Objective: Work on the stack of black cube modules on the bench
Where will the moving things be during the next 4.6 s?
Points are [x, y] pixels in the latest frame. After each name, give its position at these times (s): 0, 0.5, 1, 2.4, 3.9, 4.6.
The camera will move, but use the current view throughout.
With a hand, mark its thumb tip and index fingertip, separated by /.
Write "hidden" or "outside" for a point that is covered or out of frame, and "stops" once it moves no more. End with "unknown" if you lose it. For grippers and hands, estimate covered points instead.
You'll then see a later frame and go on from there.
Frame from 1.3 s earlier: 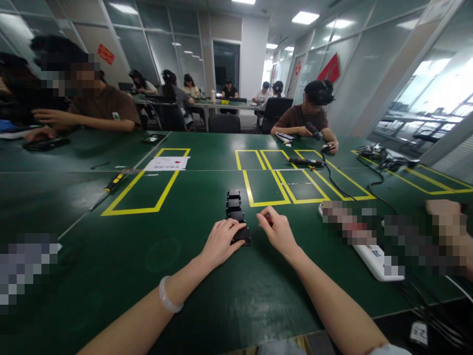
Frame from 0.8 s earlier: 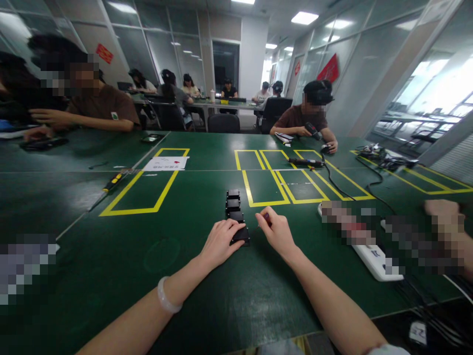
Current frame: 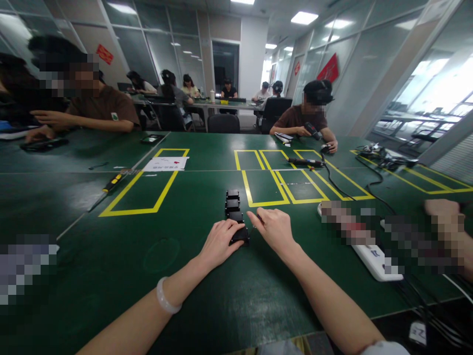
right hand: [249, 214]/[259, 224] [251, 214]/[253, 219] [252, 214]/[252, 217] [254, 216]/[258, 221] [256, 215]/[255, 216] [256, 215]/[254, 214]

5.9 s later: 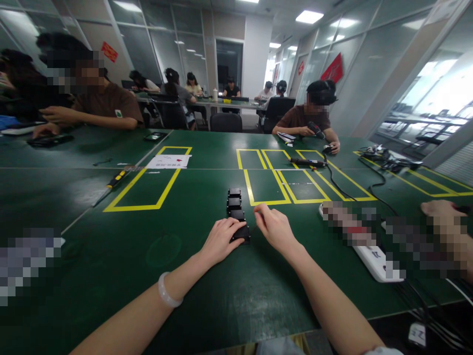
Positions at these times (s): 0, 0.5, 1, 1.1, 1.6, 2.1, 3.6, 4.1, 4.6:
right hand: [257, 214]/[256, 214] [256, 215]/[257, 217] [256, 216]/[257, 217] [257, 215]/[257, 216] [256, 215]/[256, 217] [259, 214]/[257, 214] [260, 208]/[256, 223] [257, 211]/[261, 215] [258, 210]/[257, 216]

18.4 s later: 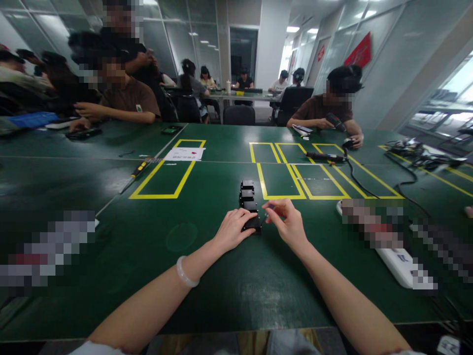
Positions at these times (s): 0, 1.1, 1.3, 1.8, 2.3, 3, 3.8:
small purple-handled screwdriver: [271, 206] [266, 201] stops
right hand: [269, 213]/[270, 205] [262, 205]/[264, 202] [258, 202]/[261, 200] [261, 201]/[264, 199] stops

